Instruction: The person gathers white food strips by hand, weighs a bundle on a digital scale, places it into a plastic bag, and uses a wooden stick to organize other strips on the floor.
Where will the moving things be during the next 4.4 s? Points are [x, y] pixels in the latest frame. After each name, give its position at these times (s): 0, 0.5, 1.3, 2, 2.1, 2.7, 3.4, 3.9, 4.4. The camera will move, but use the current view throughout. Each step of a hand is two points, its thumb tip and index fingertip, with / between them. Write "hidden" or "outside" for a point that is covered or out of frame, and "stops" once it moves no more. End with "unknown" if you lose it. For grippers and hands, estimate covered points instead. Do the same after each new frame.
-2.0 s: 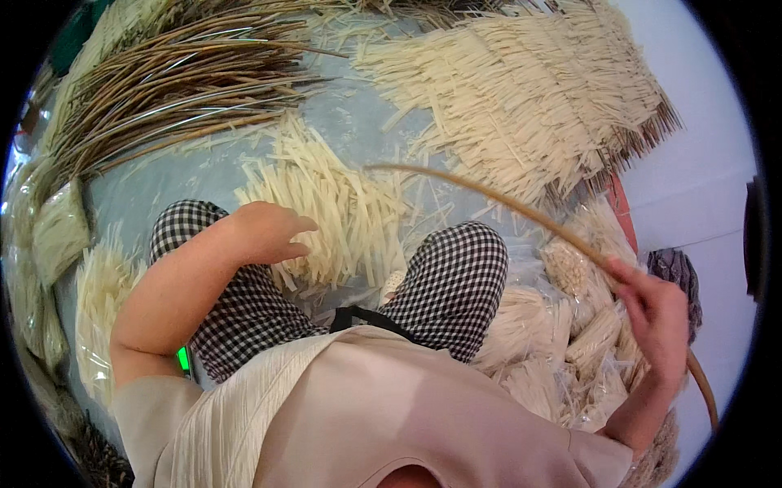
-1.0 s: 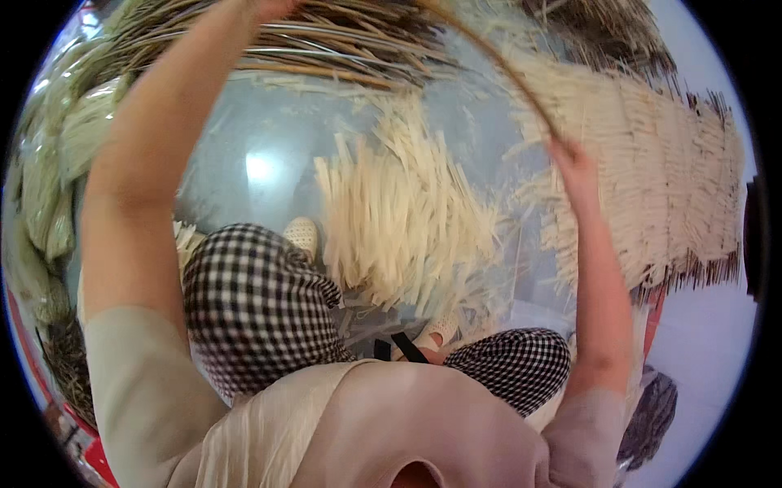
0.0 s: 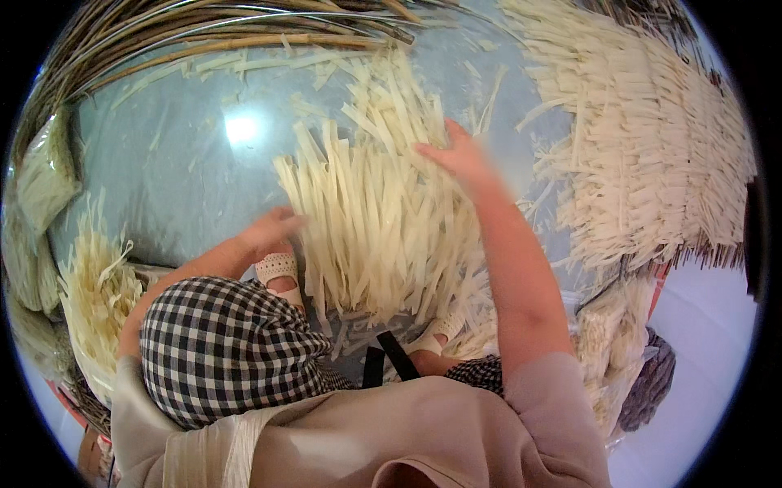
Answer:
loose pile of white strips: [376, 217] [376, 217] [376, 217] [352, 239] [350, 239] [359, 251] [375, 251] [384, 249] [384, 249]
bunch of white strip scraps: [393, 100] [382, 110] [507, 214] [468, 204] stops
left hand: [305, 218]/[296, 215] [311, 220]/[299, 221] [308, 223]/[296, 220] [332, 279]/[338, 245] [320, 280]/[322, 257] [358, 174]/[360, 167] [345, 227]/[361, 213] [325, 217]/[344, 209] [271, 217]/[282, 208]
right hand: [425, 146]/[444, 129] [392, 145]/[410, 120] [474, 258]/[475, 244] [363, 235]/[406, 209] [364, 239]/[407, 212] [388, 173]/[408, 169] [454, 123]/[465, 122] [571, 192]/[568, 179] [477, 231]/[502, 226]

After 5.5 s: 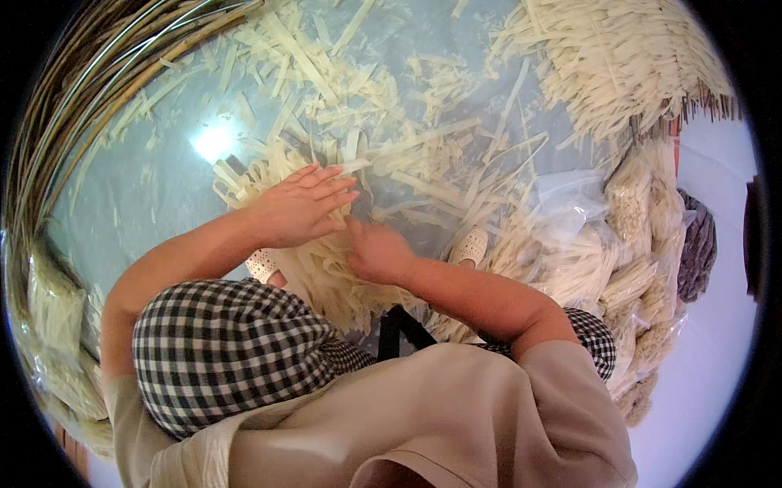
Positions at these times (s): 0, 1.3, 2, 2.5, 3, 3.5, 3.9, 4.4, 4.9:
loose pile of white strips: [315, 242] [323, 234] [330, 234] [330, 234] [330, 234] [330, 234] [330, 234] [337, 209] [341, 217]
bunch of white strip scraps: [434, 146] [408, 38] outside [417, 20] [417, 20] [417, 20] [417, 20] [474, 34] [452, 10]
short flat pale stick: hidden [388, 40] outside [253, 38] [357, 115] [420, 197] [558, 122] [492, 74] hidden
left hand: [335, 216]/[347, 196] [336, 221]/[345, 201] [340, 226]/[351, 203] [345, 223]/[355, 200] [338, 227]/[349, 201] [333, 224]/[345, 198] [331, 221]/[344, 195] [269, 178]/[268, 160] [308, 262]/[303, 267]
right hand: [354, 255]/[353, 220] [384, 68]/[384, 65] [372, 24]/[378, 23] [279, 49]/[284, 43] [401, 100]/[406, 101] [456, 186]/[450, 178] [540, 132]/[544, 131] [484, 100]/[491, 101] [398, 228]/[420, 175]

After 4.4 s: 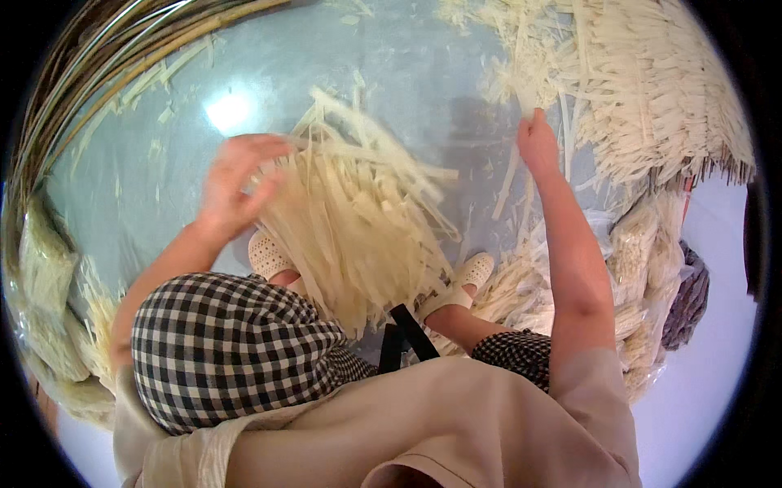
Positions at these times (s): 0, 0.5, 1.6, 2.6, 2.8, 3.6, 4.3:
loose pile of white strips: [352, 220] [351, 222] [375, 147] [388, 155] stops
bunch of white strip scraps: [525, 61] [515, 37] stops
left hand: [286, 183]/[287, 161] [314, 267]/[307, 268] [264, 101]/[262, 97] [311, 89]/[313, 75] [292, 96]/[296, 82] [274, 211]/[282, 208] [341, 222]/[343, 231]
right hand: [516, 125]/[522, 126] [410, 245]/[440, 192] [472, 145]/[491, 126] [361, 34]/[399, 15] outside [453, 114]/[475, 95] [418, 11]/[426, 10]

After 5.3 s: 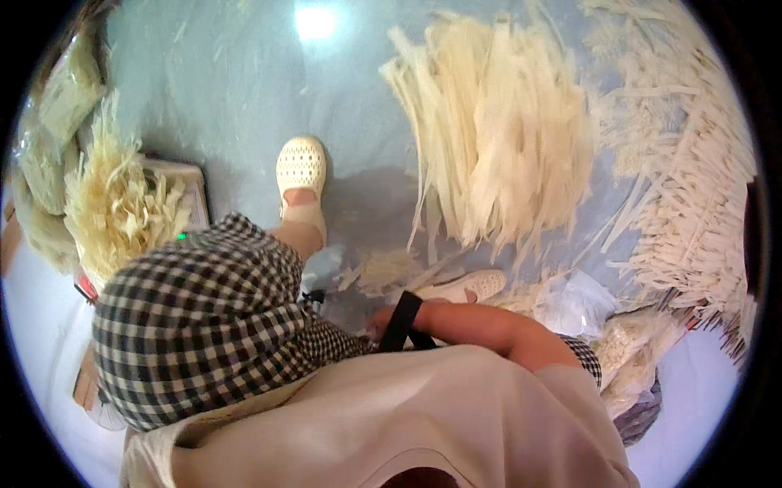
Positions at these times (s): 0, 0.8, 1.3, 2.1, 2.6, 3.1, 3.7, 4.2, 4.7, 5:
loose pile of white strips: [495, 134] [495, 134] [495, 134] [495, 134] [495, 134] [495, 134] [495, 134] [505, 136] [543, 156] [536, 150]
clear plastic bag of white strips: [120, 210] [120, 210] [120, 210] [126, 211] [136, 194] [88, 217] [174, 17] [253, 0] [261, 4] [256, 11]
left hand: [364, 214]/[366, 219] [210, 359]/[223, 347] outside [99, 224]/[95, 227] [111, 229]/[113, 228] unknown
right hand: [378, 338]/[370, 329] [546, 280]/[556, 242] [480, 336]/[496, 293] [492, 154]/[497, 139] [434, 176]/[441, 148] [210, 139]/[289, 60] outside [436, 159]/[489, 114] [486, 178]/[497, 142] [476, 177]/[495, 135]

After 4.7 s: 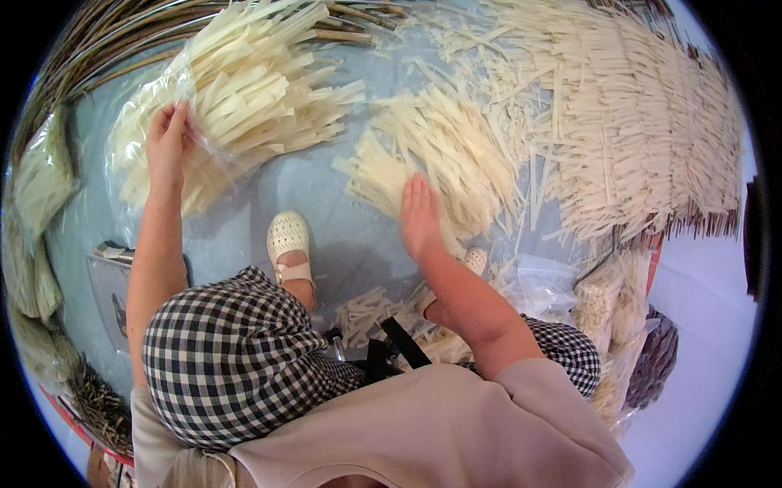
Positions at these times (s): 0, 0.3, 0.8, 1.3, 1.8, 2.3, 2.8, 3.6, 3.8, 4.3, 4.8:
clear plastic bag of white strips: [226, 107] [223, 113] [223, 115] [219, 116] [225, 116] [221, 116] [221, 120] [221, 112] [211, 115] [200, 125] [185, 140]
handful of white strips: [391, 181] [383, 185] [380, 202] [382, 207] [382, 200] [377, 205] [390, 209] [377, 202] [391, 196] [270, 91] [285, 90]
left hand: [181, 104]/[185, 107] [180, 105]/[184, 107] [184, 119]/[177, 111] [185, 119]/[181, 113] [187, 119]/[183, 112] [183, 121]/[180, 114] [182, 122]/[178, 116] [177, 117]/[187, 118] [173, 124]/[182, 128] [178, 123]/[184, 121] [202, 117]/[203, 103]
right hand: [413, 208]/[412, 178] [406, 211]/[409, 174] [396, 220]/[392, 182] [378, 137]/[386, 130] [397, 214]/[401, 201] [367, 228]/[385, 179] [441, 238]/[427, 210] [388, 228]/[391, 190] [399, 229]/[407, 186] [297, 118]/[266, 57] [259, 112]/[230, 91]

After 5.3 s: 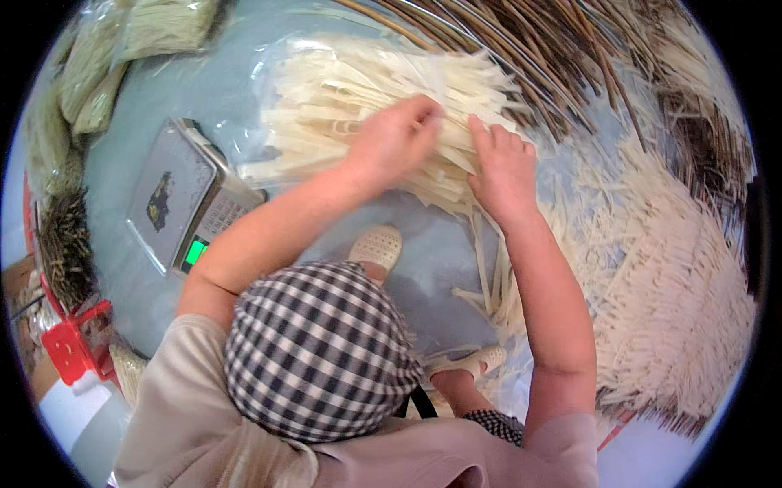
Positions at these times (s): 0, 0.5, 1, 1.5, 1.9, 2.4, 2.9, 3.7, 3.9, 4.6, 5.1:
loose pile of white strips: [507, 287] [507, 287] [507, 287] [507, 287] [582, 276] [522, 299] stops
clear plastic bag of white strips: [381, 120] [387, 120] [398, 117] [403, 126] [406, 123] [408, 124] [383, 120] [373, 129] [371, 130] [359, 133] [361, 134]
handful of white strips: hidden hidden hidden hidden [525, 257] [495, 248] [568, 264] [492, 152] [521, 148] [469, 153] [459, 140]
left hand: [426, 117]/[427, 106] [257, 116]/[244, 95] [304, 67]/[274, 35] [410, 136]/[429, 95] [400, 130]/[418, 90] [403, 90]/[396, 61] [370, 62]/[375, 72] [403, 79]/[394, 84] [411, 98]/[400, 97] [414, 114]/[405, 99] [427, 110]/[424, 95]
right hand: [479, 163]/[474, 108] [495, 165]/[546, 105] [516, 127]/[530, 120] [487, 268]/[527, 246] [506, 279]/[539, 262] [487, 273]/[504, 262] [549, 282]/[557, 248] [486, 172]/[474, 122] [487, 148]/[474, 105] [428, 152]/[429, 106] [437, 147]/[444, 121]

